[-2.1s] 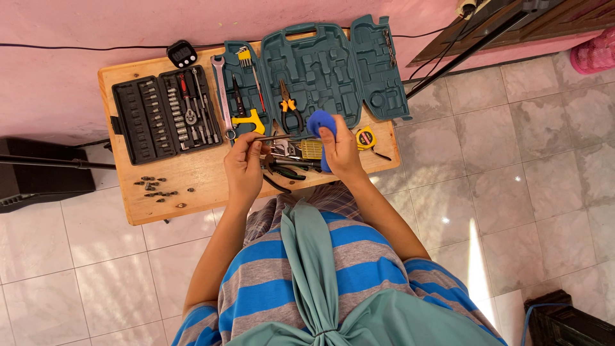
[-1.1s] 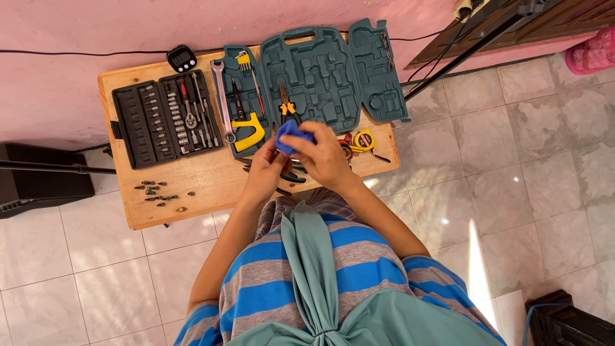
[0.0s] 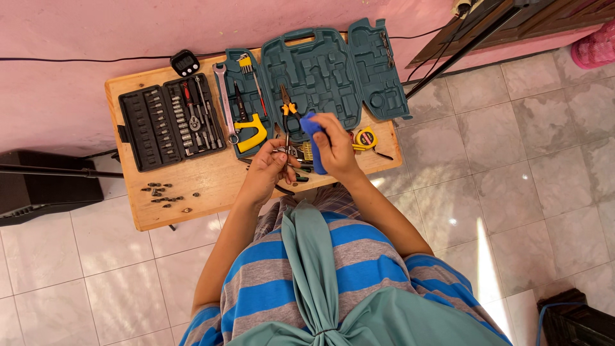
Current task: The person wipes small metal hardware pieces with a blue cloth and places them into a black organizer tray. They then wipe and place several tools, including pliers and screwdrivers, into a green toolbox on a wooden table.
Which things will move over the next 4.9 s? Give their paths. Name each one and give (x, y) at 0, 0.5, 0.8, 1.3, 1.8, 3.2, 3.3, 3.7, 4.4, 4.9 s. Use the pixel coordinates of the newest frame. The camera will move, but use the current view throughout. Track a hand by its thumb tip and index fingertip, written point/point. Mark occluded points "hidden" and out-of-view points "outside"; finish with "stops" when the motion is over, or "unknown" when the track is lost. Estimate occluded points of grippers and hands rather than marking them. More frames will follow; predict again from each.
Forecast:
blue cloth: (312, 135) (316, 134) (302, 137) (320, 136) (315, 138) (337, 146) stops
thin metal drill bit: (287, 147) (286, 156) (289, 157) (272, 151) (274, 160) (378, 67) (382, 60) stops
left hand: (285, 151)/(290, 143) (281, 156)/(293, 146) (287, 158)/(297, 147) (273, 161)/(279, 154) (274, 162)/(276, 155) (305, 135)/(304, 129) (304, 135)/(302, 130) (302, 135)/(301, 130) (301, 132)/(300, 128) (299, 137)/(297, 132)
right hand: (312, 133)/(307, 121) (312, 138)/(311, 120) (300, 149)/(298, 133) (319, 140)/(318, 131) (313, 149)/(312, 140) (377, 82)/(380, 79) (381, 73)/(384, 71) (382, 66)/(384, 65) (381, 65)/(384, 68) (382, 68)/(384, 71)

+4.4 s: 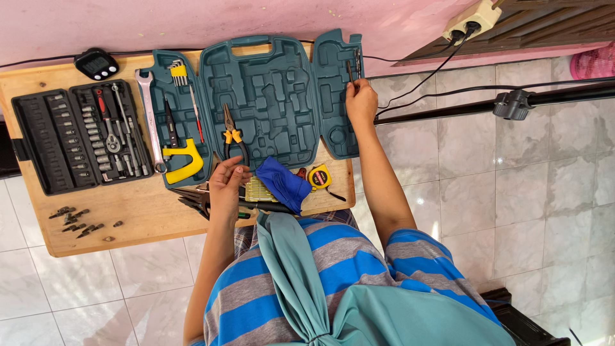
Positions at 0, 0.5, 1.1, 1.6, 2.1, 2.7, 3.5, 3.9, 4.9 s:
blue cloth: (283, 184) (283, 184) (283, 184) (277, 180) (285, 185) (306, 199) (281, 198) (155, 226) (170, 234)
long silver L-shaped hex key: hidden hidden hidden (217, 199) (217, 199) (217, 199) (178, 204) (184, 216) (161, 235)
left hand: (241, 167)/(241, 158) (238, 172)/(239, 162) (232, 179)/(232, 170) (193, 204)/(192, 195) (201, 205)/(198, 196) (205, 189)/(209, 182) (144, 205)/(146, 201) (145, 217)/(144, 212) (131, 251)/(136, 248)
right hand: (351, 84)/(354, 86) (351, 87)/(354, 90) (293, 157)/(296, 148) (280, 183)/(280, 161) (289, 176)/(285, 165) (312, 191)/(310, 179) (285, 188)/(282, 175) (169, 231)/(154, 208) (171, 250)/(175, 223)

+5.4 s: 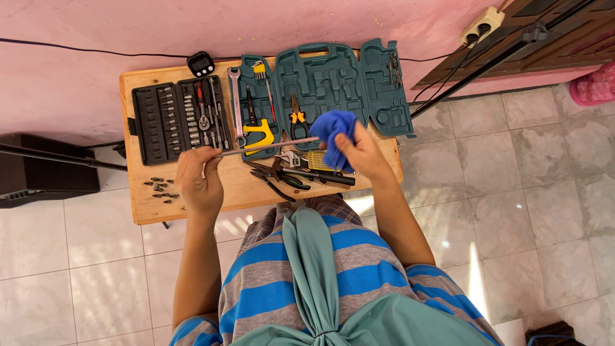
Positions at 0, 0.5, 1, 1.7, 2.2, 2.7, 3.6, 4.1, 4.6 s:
blue cloth: (334, 135) (321, 141) (316, 149) (302, 148) (336, 138) (288, 142) (256, 172) (267, 196) (248, 184)
long silver L-shaped hex key: (269, 146) (278, 133) (237, 131) (284, 160) (274, 150) (269, 157) (242, 167) (237, 200) (197, 225)
left hand: (216, 153)/(217, 152) (265, 145)/(278, 138) (242, 135)/(253, 134) (275, 172)/(279, 165) (264, 170)/(269, 169) (261, 173)/(266, 173) (244, 191)/(242, 184) (234, 206)/(231, 196) (168, 262)/(173, 259)
right hand: (336, 136)/(329, 124) (315, 141)/(318, 133) (313, 156)/(312, 144) (307, 153)/(297, 140) (332, 130)/(327, 126) (284, 137)/(280, 127) (247, 167)/(244, 167) (254, 202)/(247, 199) (235, 188)/(235, 183)

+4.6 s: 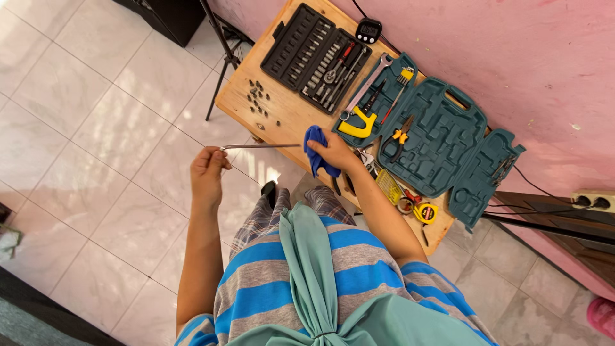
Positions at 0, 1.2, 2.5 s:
blue cloth: (318, 150) (300, 117) (300, 117)
long silver L-shaped hex key: (263, 146) (344, 162) (388, 171)
left hand: (219, 152)/(224, 153) (327, 144)/(331, 142) (354, 162)/(354, 158)
right hand: (309, 144)/(310, 140) (362, 185)/(362, 181) (403, 180)/(401, 177)

